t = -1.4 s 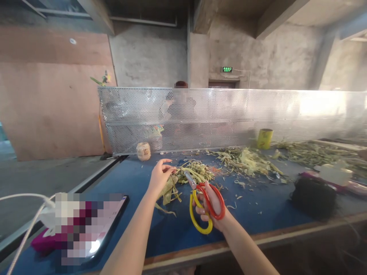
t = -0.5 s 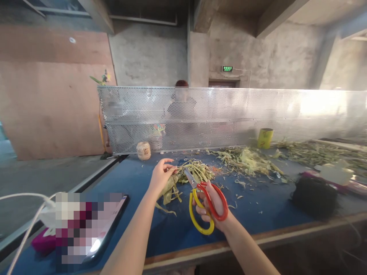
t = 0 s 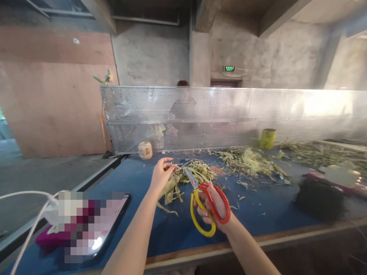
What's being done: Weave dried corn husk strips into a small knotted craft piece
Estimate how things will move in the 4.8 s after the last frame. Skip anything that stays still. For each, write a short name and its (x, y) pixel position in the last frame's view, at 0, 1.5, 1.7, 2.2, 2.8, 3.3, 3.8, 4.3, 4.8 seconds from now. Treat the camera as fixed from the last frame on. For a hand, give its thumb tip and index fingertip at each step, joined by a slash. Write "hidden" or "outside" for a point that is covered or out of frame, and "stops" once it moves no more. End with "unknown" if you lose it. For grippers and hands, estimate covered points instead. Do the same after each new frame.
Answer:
right hand: (208, 180)/(197, 203) (207, 180)/(198, 204) (207, 180)/(197, 204) (207, 180)/(198, 203) (212, 179)/(200, 199) (210, 179)/(200, 199) (210, 178)/(200, 202) (209, 180)/(200, 198) (205, 182)/(200, 194)

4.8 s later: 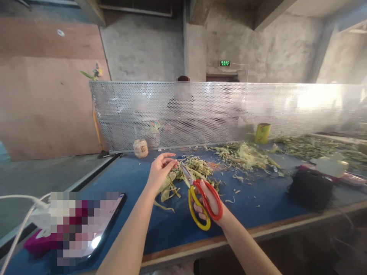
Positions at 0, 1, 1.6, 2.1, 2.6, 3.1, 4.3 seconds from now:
right hand: (201, 178)/(196, 190) (199, 179)/(196, 192) (204, 178)/(194, 198) (203, 178)/(195, 194) (200, 179)/(194, 191) (200, 178)/(195, 189) (204, 177)/(195, 199)

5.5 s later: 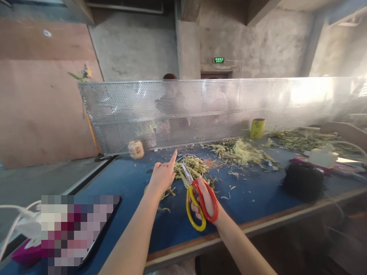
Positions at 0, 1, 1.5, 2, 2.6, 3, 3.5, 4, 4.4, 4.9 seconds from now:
scissors with red and yellow handles: (194, 190) (193, 191) (192, 191) (186, 189) (187, 188) (188, 187) (189, 186) stops
left hand: (174, 173)/(177, 152) (173, 164)/(164, 147) (172, 162)/(160, 147) (164, 158)/(147, 144) (169, 161)/(156, 142) (172, 163)/(159, 144) (176, 166)/(165, 145) stops
right hand: (199, 174)/(191, 188) (195, 178)/(189, 191) (195, 179)/(191, 189) (178, 195)/(191, 179) (179, 195)/(190, 181) (182, 194)/(193, 179) (182, 194)/(193, 180) (184, 194)/(192, 182) stops

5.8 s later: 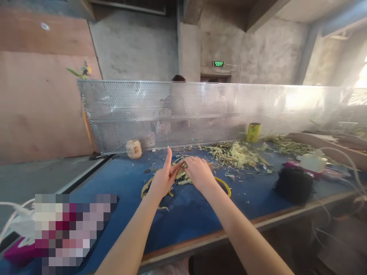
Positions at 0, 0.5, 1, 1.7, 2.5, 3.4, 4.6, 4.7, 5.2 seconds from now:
short piece of thin twine: (181, 160) hidden hidden hidden (143, 170) (134, 179) stops
long pale corn husk strip: hidden hidden hidden (195, 148) (190, 155) (170, 157) (168, 166) (169, 164) (170, 165)
left hand: (178, 170)/(166, 148) (165, 161)/(142, 146) (165, 156)/(145, 141) (162, 164)/(151, 149) (143, 147)/(132, 137) (170, 157)/(172, 160) (162, 159)/(156, 154) (162, 159)/(157, 153) (168, 160)/(158, 153)
right hand: (187, 167)/(186, 165) (191, 154)/(189, 155) (184, 165)/(179, 167) (197, 151)/(193, 153) (195, 157)/(189, 147) (181, 170)/(168, 160) (171, 172)/(170, 176) (171, 170)/(171, 175) (173, 168)/(173, 173)

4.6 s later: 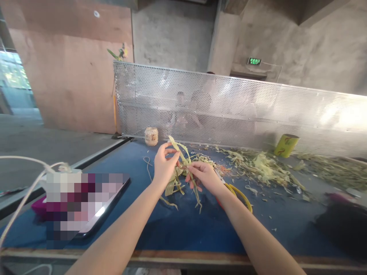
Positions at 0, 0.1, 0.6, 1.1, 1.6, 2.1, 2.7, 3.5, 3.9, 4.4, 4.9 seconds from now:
long pale corn husk strip: (185, 160) (186, 159) (188, 159) (191, 159) (205, 183) (213, 175) (204, 177) (195, 176) (187, 174) (188, 167) (193, 164)
left hand: (180, 152)/(174, 144) (180, 151)/(175, 144) (187, 154)/(176, 143) (194, 158)/(185, 140) (206, 180)/(210, 157) (195, 161)/(190, 150) (201, 170)/(194, 152) (203, 173)/(190, 153) (196, 165)/(180, 148) (195, 164)/(179, 152) (189, 161)/(183, 154)
right hand: (188, 167)/(186, 172) (188, 166)/(187, 171) (190, 164)/(189, 169) (197, 159)/(198, 163) (197, 158)/(199, 167) (212, 150)/(205, 160) (205, 152)/(195, 160) (198, 158)/(193, 162) (190, 171)/(189, 159) (200, 160)/(196, 160) (199, 164)/(191, 154)

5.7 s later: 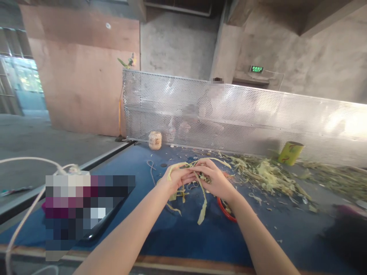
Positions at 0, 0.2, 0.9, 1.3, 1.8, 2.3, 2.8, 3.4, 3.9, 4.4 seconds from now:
long pale corn husk strip: (196, 173) (195, 173) (196, 168) (197, 171) (199, 165) (198, 163) (198, 163) (194, 170) (198, 173) (199, 172)
left hand: (196, 169)/(192, 166) (195, 167)/(192, 165) (198, 166)/(197, 166) (195, 168)/(185, 161) (197, 170)/(186, 159) (198, 167)/(187, 154) (195, 166)/(181, 151) (196, 174)/(182, 154) (202, 179)/(192, 158) (200, 180)/(191, 160)
right hand: (200, 176)/(190, 170) (198, 175)/(192, 173) (201, 172)/(199, 172) (199, 173)/(196, 174) (202, 166)/(199, 167) (199, 166)/(198, 163) (203, 163)/(201, 177) (200, 170)/(199, 178) (205, 167)/(201, 171) (207, 166)/(199, 167)

